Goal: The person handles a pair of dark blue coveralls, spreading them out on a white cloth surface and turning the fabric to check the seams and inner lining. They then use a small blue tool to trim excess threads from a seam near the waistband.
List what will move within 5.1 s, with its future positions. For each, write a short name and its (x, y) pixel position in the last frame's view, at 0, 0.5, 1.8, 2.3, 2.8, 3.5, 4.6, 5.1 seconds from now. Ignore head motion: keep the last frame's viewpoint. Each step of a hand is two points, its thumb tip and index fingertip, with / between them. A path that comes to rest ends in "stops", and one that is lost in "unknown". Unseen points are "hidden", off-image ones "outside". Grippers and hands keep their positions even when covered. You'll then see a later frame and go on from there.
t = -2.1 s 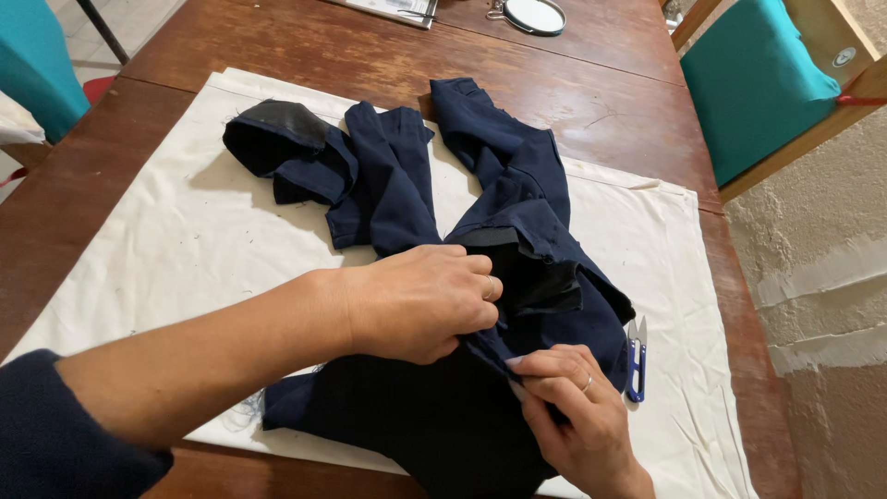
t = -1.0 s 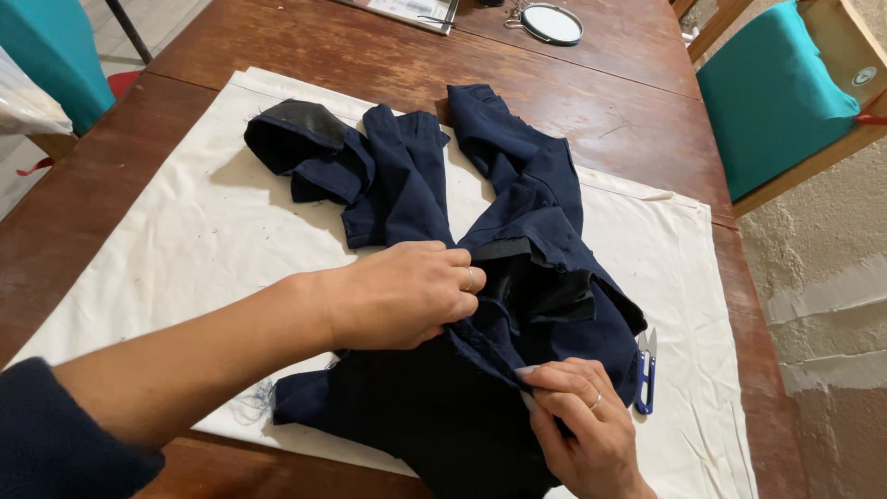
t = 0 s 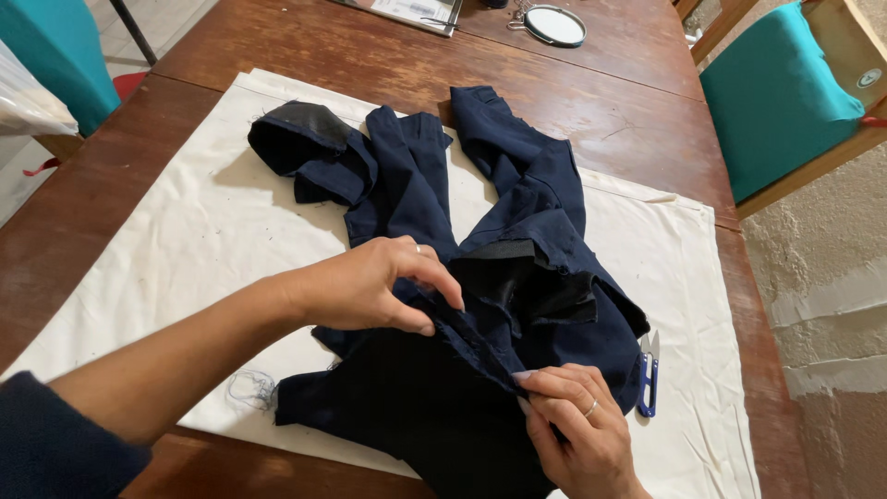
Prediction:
dark blue coverall trousers with gold trim: (498, 301) (498, 300) (499, 295) (526, 300) (529, 298) (526, 296) (471, 297) (438, 224)
left hand: (429, 335)/(458, 313) (440, 320)/(462, 301) (445, 297)/(448, 295) (457, 329)/(478, 327) (488, 290)/(498, 317) (518, 373)/(512, 342) (336, 317)/(350, 321) (231, 57)/(249, 22)
right hand: (526, 396)/(530, 408) (527, 393)/(533, 405) (529, 382)/(535, 373) (583, 411)/(582, 411) (557, 382)/(562, 377) (555, 384)/(556, 374) (597, 353)/(616, 311) (691, 184)/(667, 199)

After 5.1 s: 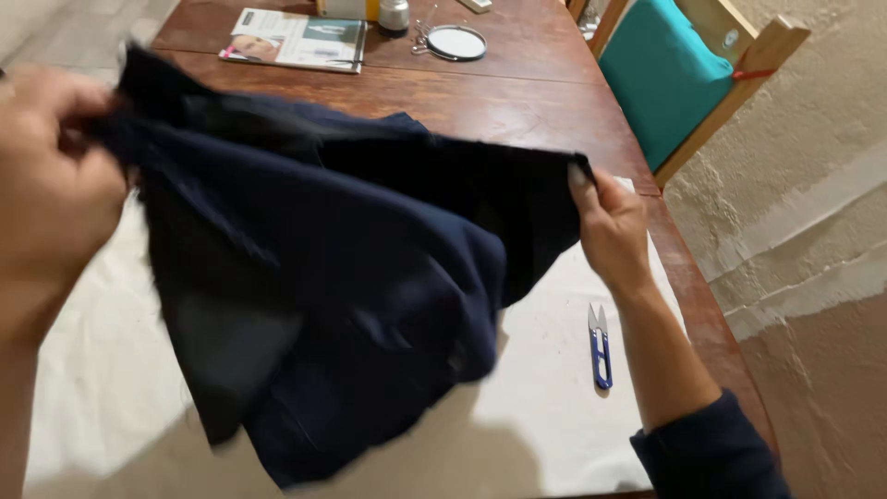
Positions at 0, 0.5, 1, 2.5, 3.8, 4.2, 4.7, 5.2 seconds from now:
dark blue coverall trousers with gold trim: (353, 256) (365, 276) (373, 272) (342, 268) (357, 248) (390, 274) (395, 287) (402, 291)
left hand: (112, 146)/(123, 111) (231, 220)/(203, 227) (328, 314)/(290, 342) (139, 247)/(148, 252) (352, 253)/(360, 255) (265, 280)/(219, 300) (270, 390)/(238, 390) (331, 256)/(309, 276)
right hand: (574, 170)/(561, 187) (506, 205)/(525, 227) (505, 238)/(505, 252) (484, 288)/(507, 327) (375, 351)/(396, 265) (440, 344)/(465, 354) (470, 371)/(480, 379) (468, 406)/(486, 393)

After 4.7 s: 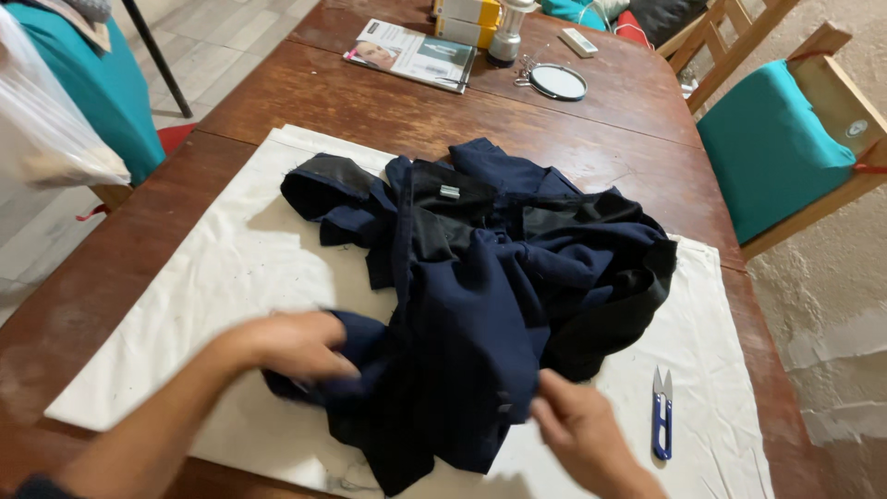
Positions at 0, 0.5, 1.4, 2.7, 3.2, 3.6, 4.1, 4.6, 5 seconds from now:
dark blue coverall trousers with gold trim: (478, 298) (480, 304) (508, 306) (477, 249) (465, 254) (468, 190) (439, 324) (426, 339) (433, 347)
left hand: (345, 367)/(315, 360) (422, 255)/(396, 269) (396, 244)/(383, 222) (291, 259)/(275, 254) (323, 318)/(301, 336) (83, 132)/(51, 140) (82, 401)/(75, 392) (340, 357)/(333, 295) (349, 403)/(327, 319)
right hand: (534, 398)/(543, 409) (532, 433)/(550, 424) outside/(587, 484) (636, 255)/(656, 248) (521, 366)/(522, 407) (859, 236)/(853, 210) (716, 397)/(725, 421) (556, 307)/(591, 256) (562, 305)/(597, 263)

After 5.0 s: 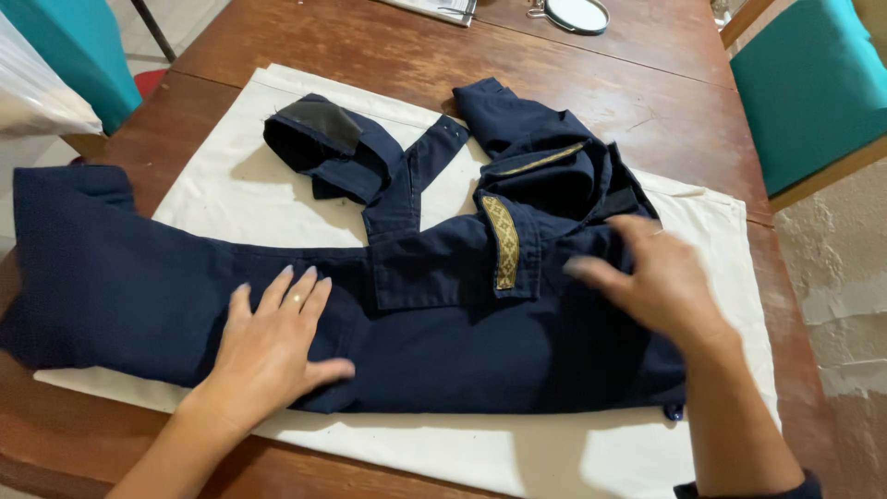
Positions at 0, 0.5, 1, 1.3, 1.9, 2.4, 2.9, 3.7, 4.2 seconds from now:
small blue thread snips: (674, 410) (674, 410) (674, 410) hidden hidden hidden (691, 403) (686, 449) (686, 449)
left hand: (350, 369)/(323, 282) (385, 294)/(383, 290) (381, 278)/(380, 287) (387, 285)/(386, 287) (430, 275)/(429, 277) (423, 270)/(426, 279) (423, 286)/(426, 285) (398, 324)/(400, 311) (350, 254)/(308, 278)
right hand: (576, 267)/(615, 221) (730, 300)/(731, 304) (720, 402)/(735, 419) (662, 408)/(684, 412) (655, 371)/(676, 377) (656, 367)/(677, 362) (691, 436)/(704, 441) (745, 404)/(757, 410) (696, 312)/(721, 341)

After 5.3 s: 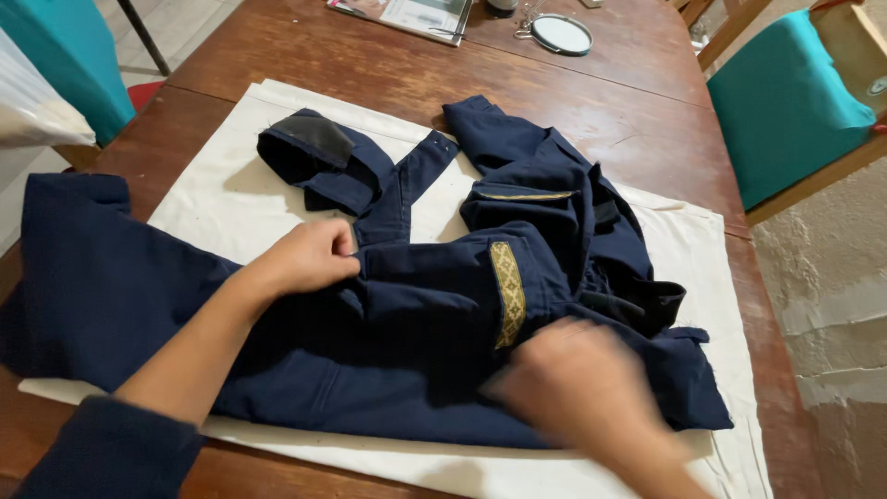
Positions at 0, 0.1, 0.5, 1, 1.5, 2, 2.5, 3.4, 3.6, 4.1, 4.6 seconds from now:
dark blue coverall trousers with gold trim: (430, 316) (429, 317) (436, 319) (431, 327) (434, 340) (430, 336) (435, 339) (428, 330) (428, 319) stops
left hand: (348, 268)/(338, 261) (355, 266)/(353, 261) (400, 254)/(353, 260) (377, 241)/(336, 256) (329, 285)/(317, 278) (109, 239)/(21, 198) outside outside outside outside outside
right hand: (503, 385)/(544, 386) (449, 432)/(484, 404) (337, 425)/(349, 417) (359, 444)/(378, 431) (437, 331)/(464, 266) (440, 330)/(463, 266) (441, 324)/(467, 262) (442, 327)/(467, 265) stops

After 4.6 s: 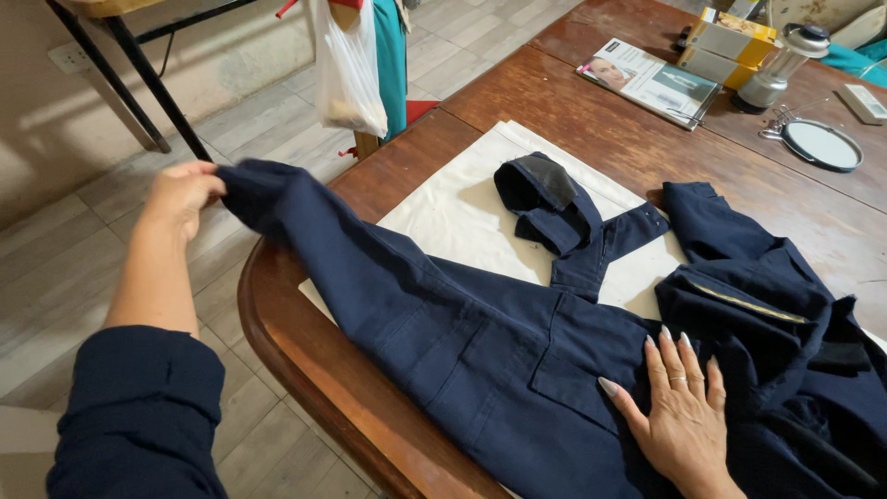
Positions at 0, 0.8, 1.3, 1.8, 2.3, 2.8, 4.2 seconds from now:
dark blue coverall trousers with gold trim: (596, 374) (596, 378) (594, 385) (594, 384) (613, 386) (665, 411) (667, 413)
left hand: (223, 194)/(227, 171) (259, 201)/(239, 204) (239, 156)/(224, 146) (244, 215)/(268, 178) (409, 250)/(441, 190) (527, 431)/(563, 401) (520, 413)/(530, 423)
right hand: (609, 392)/(651, 342) (502, 491)/(555, 454) (502, 487)/(523, 487) (490, 492)/(529, 488) (487, 490)/(525, 485) (558, 422)/(574, 437) (595, 425)/(582, 425)

